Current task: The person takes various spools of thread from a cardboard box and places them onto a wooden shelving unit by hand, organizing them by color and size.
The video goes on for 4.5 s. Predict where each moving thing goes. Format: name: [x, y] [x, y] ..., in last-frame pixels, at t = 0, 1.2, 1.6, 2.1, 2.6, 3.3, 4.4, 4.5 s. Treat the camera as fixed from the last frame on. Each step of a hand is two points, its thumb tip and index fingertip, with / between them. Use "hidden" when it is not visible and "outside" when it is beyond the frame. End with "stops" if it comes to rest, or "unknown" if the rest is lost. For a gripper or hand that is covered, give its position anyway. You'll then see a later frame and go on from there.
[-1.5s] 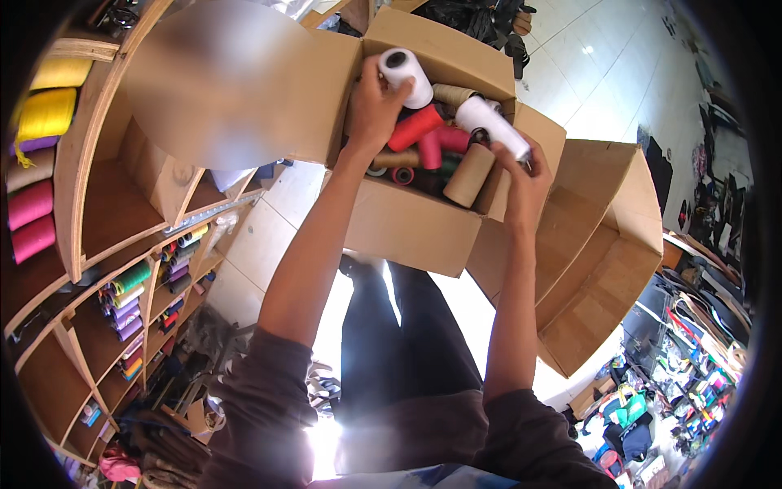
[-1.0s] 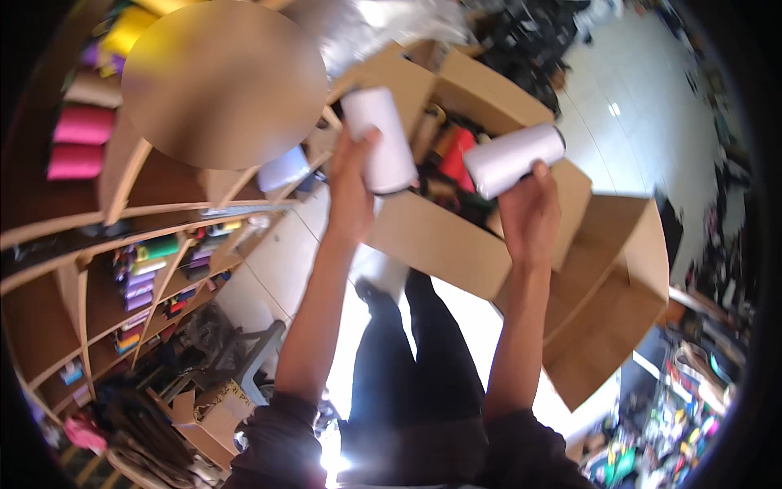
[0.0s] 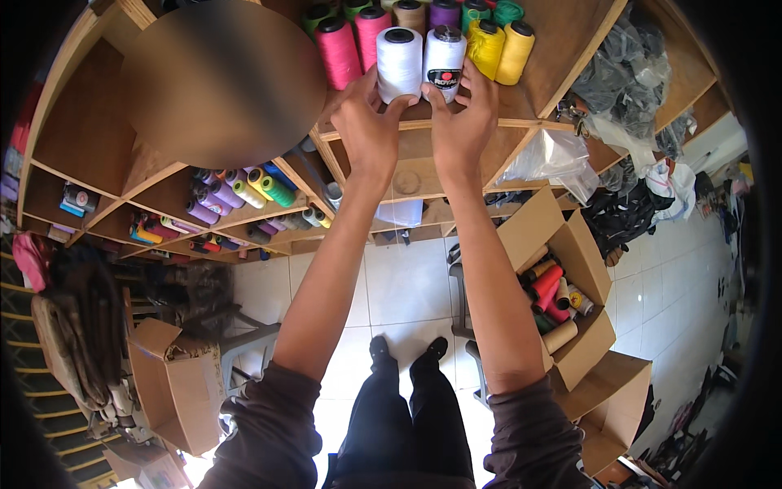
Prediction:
pink thread spool: [565, 302] [565, 302] [560, 288] [569, 280] [570, 274] [343, 63] [328, 69] [331, 68]
pink thread spool: [557, 311] [557, 311] [564, 306] [574, 300] [587, 290] [385, 70] [365, 60] [368, 59]
left hand: [420, 94]/[386, 63] [515, 327]/[520, 321] [543, 310]/[539, 302] [550, 298]/[541, 285] [538, 300]/[544, 264] [356, 67]/[325, 48] [342, 103]/[322, 99] [341, 103]/[320, 98]
right hand: [429, 89]/[463, 61] [519, 336]/[525, 327] [558, 310]/[561, 305] [565, 311]/[577, 302] [581, 300]/[592, 276] [365, 90]/[401, 56] [370, 99]/[391, 81] [372, 98]/[392, 80]

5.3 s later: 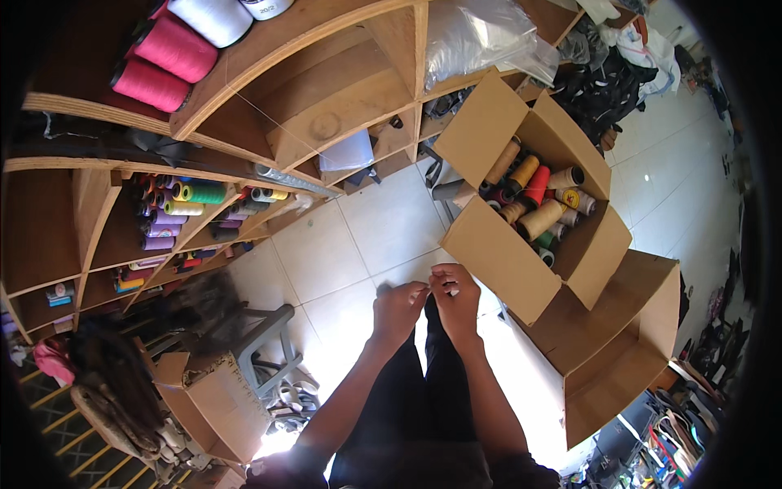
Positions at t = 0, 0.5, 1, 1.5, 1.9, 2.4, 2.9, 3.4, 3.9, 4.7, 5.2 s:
large beige thread spool: [540, 219] [540, 219] [540, 219] [540, 219] [540, 219] [540, 219] [550, 215] [553, 212] [557, 207] [299, 117] [262, 83]
brown thread spool: [502, 161] [502, 161] [502, 161] [502, 161] [502, 161] [502, 161] [502, 161] [505, 157] [607, 179] [331, 96] [284, 70]
left hand: [423, 288]/[422, 284] [472, 237]/[477, 228] [519, 205]/[519, 197] [545, 206]/[543, 195] [565, 194]/[565, 169] [557, 191]/[561, 171] [528, 237]/[538, 211] [538, 221]/[536, 206] [549, 237]/[543, 190] [324, 121]/[288, 106] [285, 77]/[252, 78]
right hand: [437, 277]/[436, 269] [498, 264]/[503, 254] [548, 251]/[552, 243] [589, 220]/[599, 204] [580, 218]/[591, 201] [575, 214]/[587, 195] [575, 207]/[591, 191] [502, 168]/[521, 146] [602, 185]/[619, 165] [320, 113]/[332, 81] [281, 78]/[285, 57]

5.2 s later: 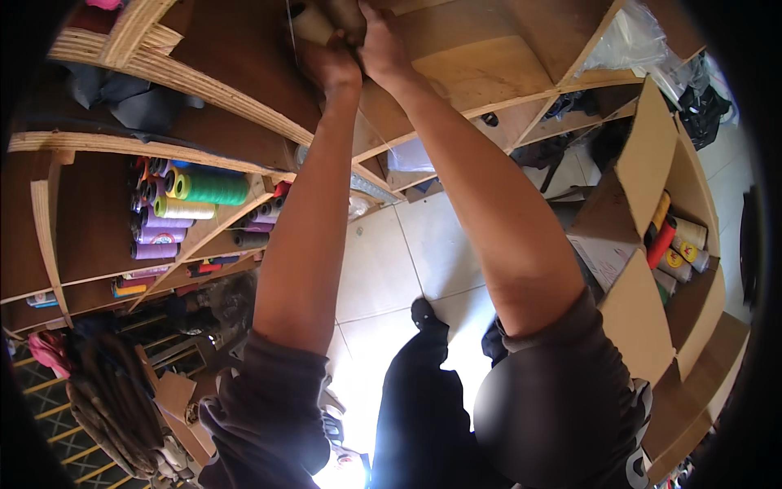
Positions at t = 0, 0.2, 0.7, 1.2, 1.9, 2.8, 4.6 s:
large beige thread spool: [312, 24] [309, 24] [300, 21] [300, 21] [289, 16] [288, 10] hidden
brown thread spool: [346, 15] hidden hidden hidden hidden outside hidden
left hand: [345, 26]/[294, 26] [325, 21]/[306, 23] [365, 85]/[344, 61] [303, 57]/[296, 34] [338, 41]/[322, 29] [334, 30]/[303, 28] [338, 63]/[305, 44]
right hand: [341, 25]/outside [339, 13]/outside [349, 5]/outside [340, 13]/outside [342, 3]/outside [331, 22]/[334, 9] [344, 66]/[354, 35]

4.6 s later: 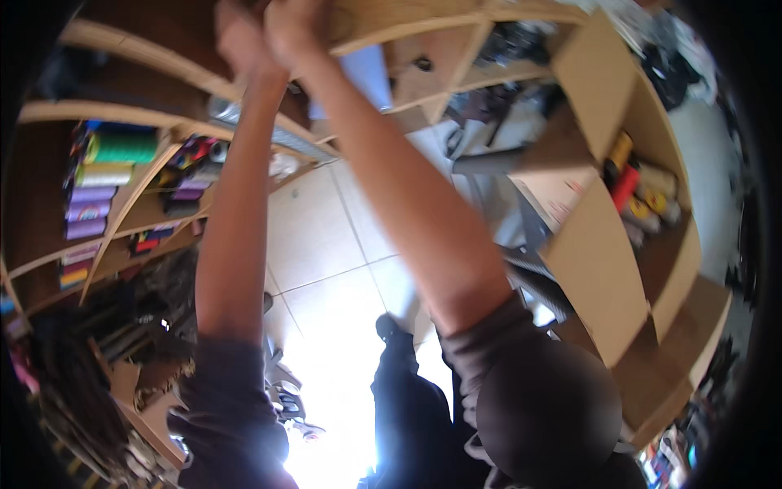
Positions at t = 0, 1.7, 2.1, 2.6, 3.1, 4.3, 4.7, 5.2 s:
grey thread spool with yellow label: [657, 203] [683, 210] hidden outside outside outside stops
grey thread spool with yellow label: [641, 216] hidden [711, 260] outside outside outside stops
left hand: [262, 7]/outside [666, 218]/[682, 203] [724, 234]/[735, 160] outside outside [440, 92]/[418, 58] [638, 232]/[649, 222] [613, 224]/[627, 221]
right hand: [260, 4]/outside [645, 225]/[658, 225] [703, 262]/[712, 257] outside outside [463, 119]/[477, 75] [650, 271]/[655, 257] [617, 248]/[615, 248]

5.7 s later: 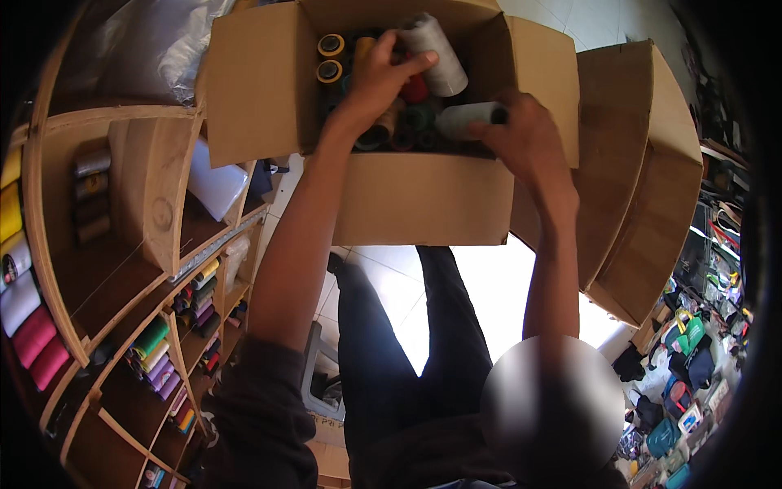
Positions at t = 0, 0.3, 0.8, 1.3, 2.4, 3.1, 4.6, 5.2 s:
light grey thread spool: [434, 55] [374, 72] [163, 209] [111, 174] [97, 140] [97, 148] hidden hidden
pale green thread spool: [470, 121] [490, 103] [187, 184] [115, 158] [113, 122] [107, 127] hidden hidden
left hand: [432, 69]/[416, 44] [371, 65]/[374, 40] [199, 212]/[173, 184] [125, 157]/[108, 171] [121, 132]/[104, 151] [116, 137]/[105, 154] [90, 136]/[97, 141] [110, 123]/[108, 124]
right hand: [477, 127]/[495, 103] [536, 102]/[526, 71] [178, 213]/[174, 138] [124, 157]/[101, 134] [115, 111]/[114, 94] [105, 126]/[113, 100] [107, 101]/[112, 95] [116, 113]/[111, 107]

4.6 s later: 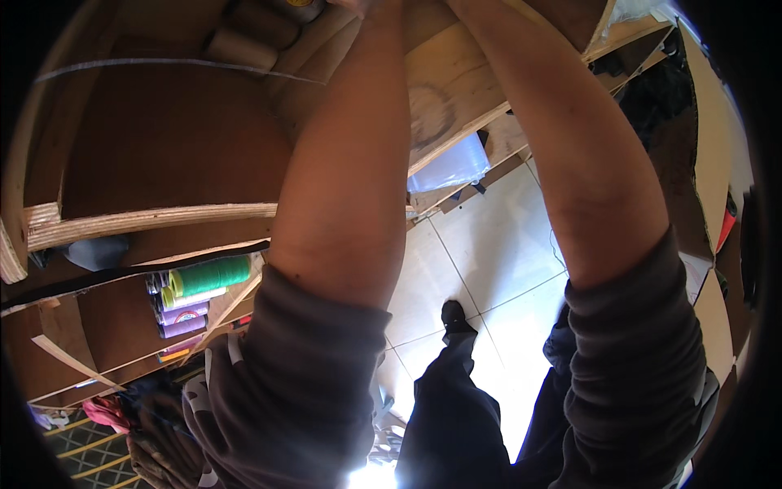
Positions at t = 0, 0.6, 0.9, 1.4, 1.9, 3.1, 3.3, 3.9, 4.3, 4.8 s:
yellow thread spool: [714, 179] [714, 179] [714, 179] [714, 179] [714, 179] hidden [639, 31] [300, 50] [284, 57] [283, 63]
yellow thread spool: [721, 154] [721, 154] [721, 154] [721, 154] [721, 154] hidden hidden [322, 27] [311, 32] [305, 40]
left hand: outside outside [548, 138]/[538, 125] [690, 348]/[693, 338] [710, 220]/[714, 205] unknown
right hand: outside outside [568, 203]/[570, 173] [656, 412]/[670, 380] [737, 188]/[733, 176] unknown

